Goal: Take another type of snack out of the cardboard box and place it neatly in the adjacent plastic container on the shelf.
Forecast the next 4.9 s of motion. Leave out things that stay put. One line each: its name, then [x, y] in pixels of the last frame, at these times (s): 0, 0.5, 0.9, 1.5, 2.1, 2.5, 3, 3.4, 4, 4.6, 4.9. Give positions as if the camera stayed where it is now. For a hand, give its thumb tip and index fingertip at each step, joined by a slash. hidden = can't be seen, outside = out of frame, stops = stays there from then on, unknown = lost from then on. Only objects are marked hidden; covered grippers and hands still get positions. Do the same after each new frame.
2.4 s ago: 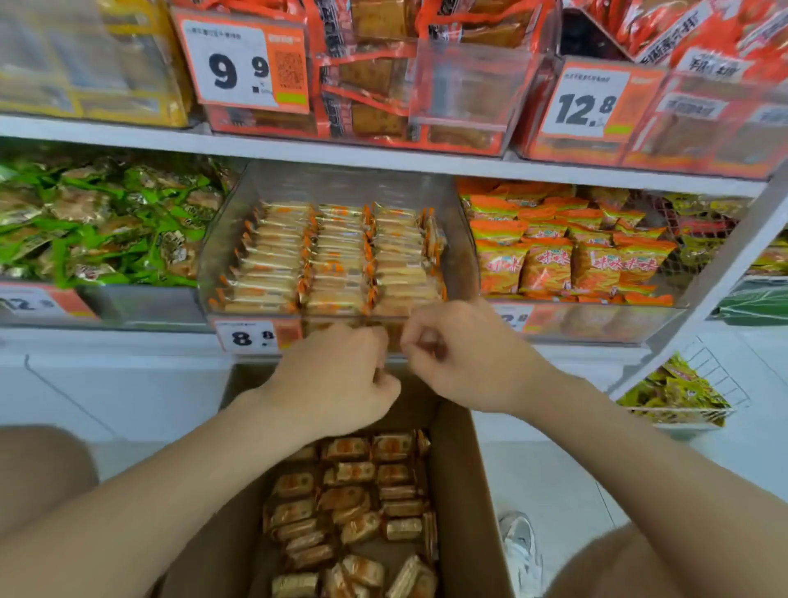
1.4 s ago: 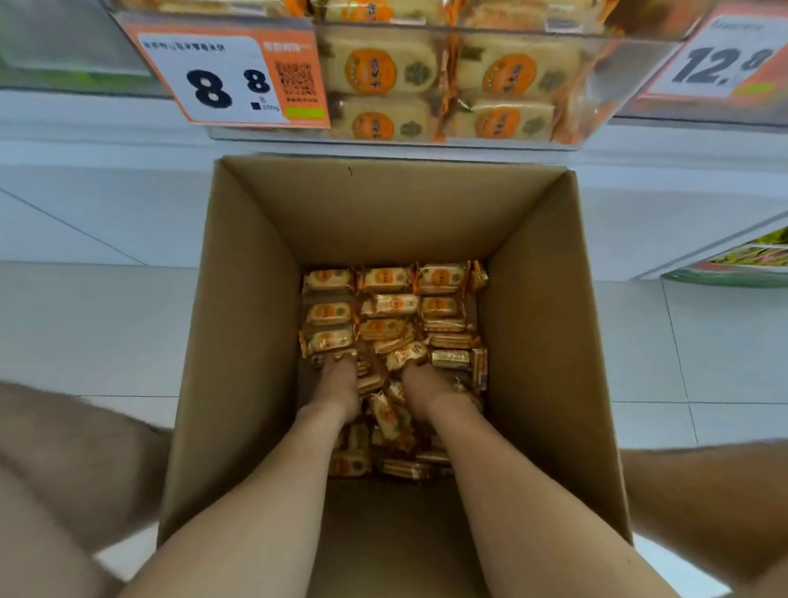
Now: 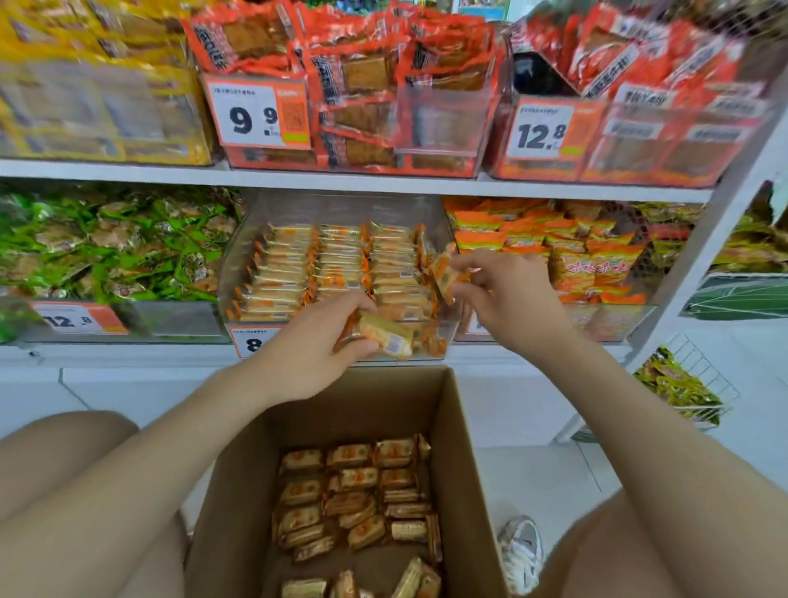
yellow-orange wrapped cake: [383, 334] [405, 310] [430, 289] [435, 281] [436, 306] [434, 307] hidden hidden hidden [447, 315] [447, 315]
left hand: [378, 343]/[380, 312] [396, 312]/[397, 291] [413, 280]/[415, 287] [412, 286]/[422, 284] [423, 312]/[425, 301] [417, 309]/[415, 277] [367, 281]/[358, 253] [370, 280]/[360, 255] [360, 280]/[357, 253] [321, 505]/[324, 495] [330, 484]/[323, 462]
right hand: [457, 282]/[453, 264] [449, 272]/[434, 265] [447, 306]/[431, 280] [471, 293]/[462, 270] [442, 310]/[445, 296] [452, 316]/[470, 317] [382, 283]/[411, 258] [391, 260]/[422, 237] [373, 284]/[371, 275] [389, 492]/[401, 505] [386, 520]/[395, 489]

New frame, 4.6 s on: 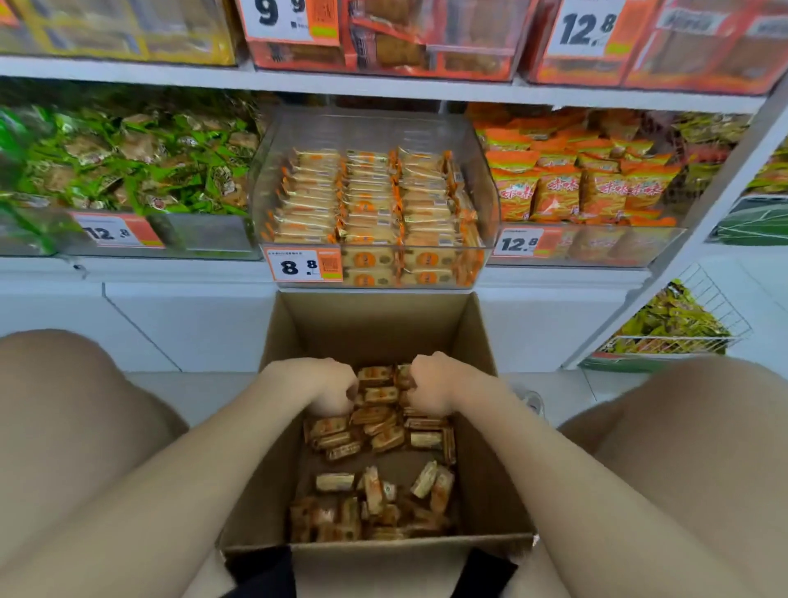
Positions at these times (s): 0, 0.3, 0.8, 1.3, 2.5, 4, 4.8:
small stack of wrapped cakes: hidden hidden hidden hidden [348, 245] [312, 146] [312, 146]
left hand: [351, 401]/[353, 396] [356, 391]/[347, 374] [348, 395]/[337, 368] [370, 446]/[365, 407] [337, 242]/[349, 211] [312, 202]/[309, 191] [338, 420]/[342, 423]
right hand: [413, 392]/[424, 401] [406, 422]/[414, 399] [401, 406]/[417, 364] [399, 425]/[397, 399] [355, 251]/[349, 220] [348, 170]/[336, 157] [393, 413]/[386, 409]

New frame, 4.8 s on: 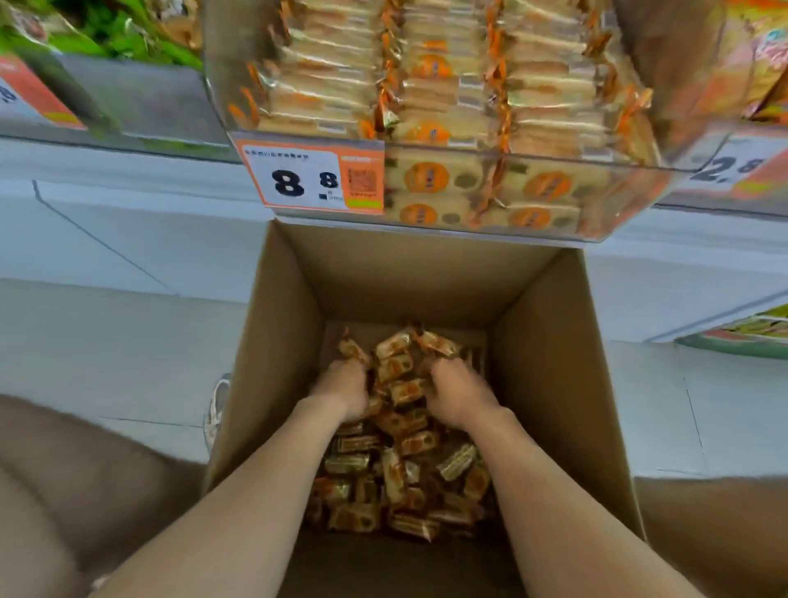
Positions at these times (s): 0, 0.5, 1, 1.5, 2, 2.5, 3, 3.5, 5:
pair of wrapped cakes: hidden hidden [428, 329] [420, 276] [420, 186] outside outside stops
left hand: [360, 389]/[366, 392] [371, 408]/[370, 393] [409, 343]/[411, 322] [373, 311]/[402, 195] [394, 199]/[425, 60] outside outside outside [411, 406]/[405, 385]
right hand: [432, 389]/[423, 382] [420, 403]/[415, 374] [439, 329]/[440, 304] [448, 249]/[437, 222] [429, 191]/[437, 129] outside outside outside [443, 367]/[453, 370]

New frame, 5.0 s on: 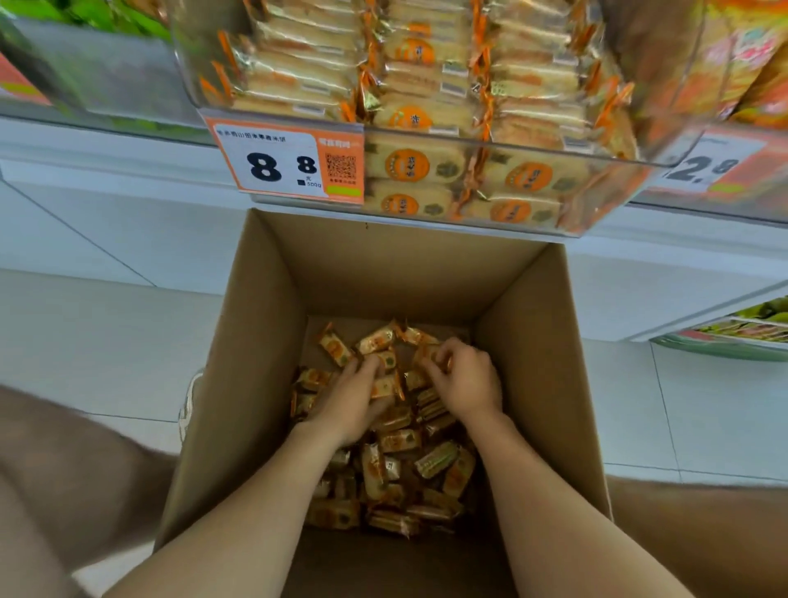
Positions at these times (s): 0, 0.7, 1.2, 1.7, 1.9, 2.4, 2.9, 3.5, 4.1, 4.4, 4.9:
pair of wrapped cakes: hidden [396, 287] [352, 134] outside outside outside stops
pair of wrapped cakes: hidden hidden hidden hidden hidden hidden hidden hidden hidden [389, 319] [354, 215]
left hand: [393, 398]/[387, 378] [369, 335]/[379, 212] [339, 172]/[353, 75] outside [187, 1]/outside [166, 15]/[156, 12] [329, 355]/[337, 360] [360, 369]/[365, 345] [350, 371]/[338, 347] [363, 353]/[371, 320] [344, 219]/[368, 161]
right hand: [426, 360]/[435, 362] [440, 312]/[443, 288] [383, 166]/[375, 91] outside outside outside [431, 384]/[429, 377] [417, 400]/[405, 399] [406, 363]/[412, 357] [412, 322]/[411, 298] [350, 224]/[348, 184]

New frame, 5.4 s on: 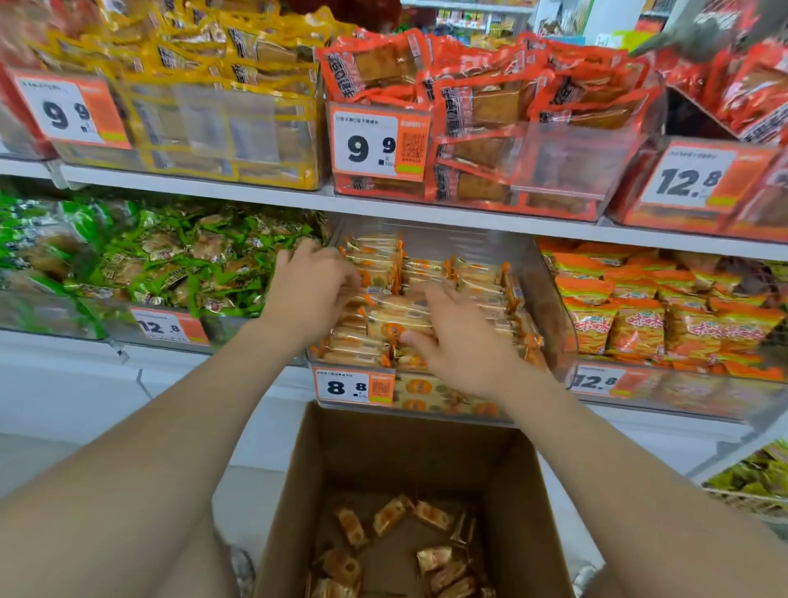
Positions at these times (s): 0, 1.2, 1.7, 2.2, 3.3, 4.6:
pair of wrapped cakes: [396, 321] [359, 307] [361, 305] [355, 304] stops
left hand: [347, 292]/[359, 285] [323, 312]/[348, 280] [332, 297]/[333, 281] [387, 503]/[390, 482] [340, 572]/[347, 548] [401, 389]/[392, 374]
right hand: [406, 333]/[411, 287] [365, 309]/[376, 291] [397, 303]/[396, 292] [432, 505]/[438, 498] outside [417, 417]/[409, 371]

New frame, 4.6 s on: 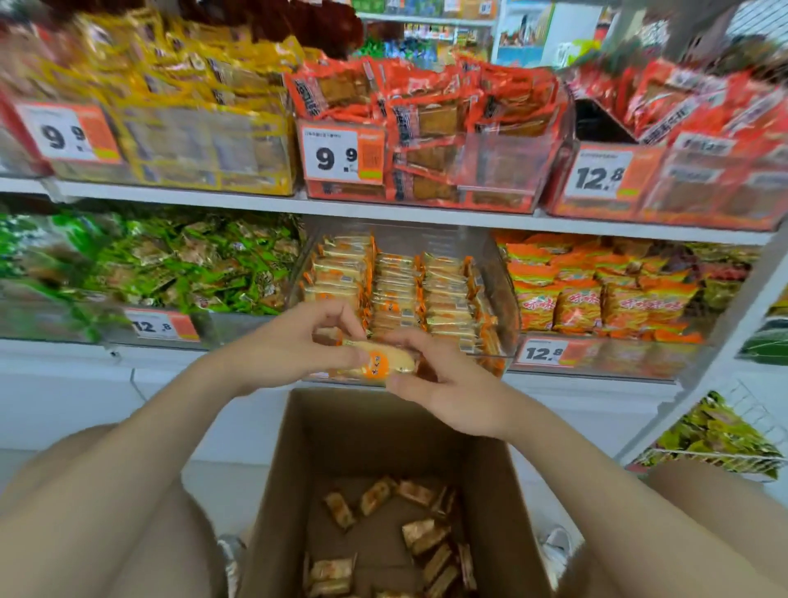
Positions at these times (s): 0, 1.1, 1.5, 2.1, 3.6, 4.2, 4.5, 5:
small stack of wrapped cakes: [376, 363] [330, 317] stops
yellow-orange wrapped cake: [415, 493] [415, 493] [415, 493] [415, 493] [413, 485] [401, 425] [383, 331] [321, 323]
yellow-orange wrapped cake: hidden hidden hidden hidden [377, 502] [372, 427] [315, 335] [265, 276]
left hand: [369, 357]/[361, 346] [304, 311]/[319, 290] [308, 317]/[305, 288] [343, 494]/[354, 488] [378, 504]/[377, 491] [376, 418]/[380, 411] [305, 315]/[310, 316] [256, 263]/[245, 251]
right hand: [384, 379]/[377, 344] [335, 316]/[337, 299] [347, 310]/[346, 295] [436, 493]/[435, 490] [428, 489]/[428, 481] [417, 412]/[403, 412] [402, 332]/[390, 317] [340, 327]/[337, 308]

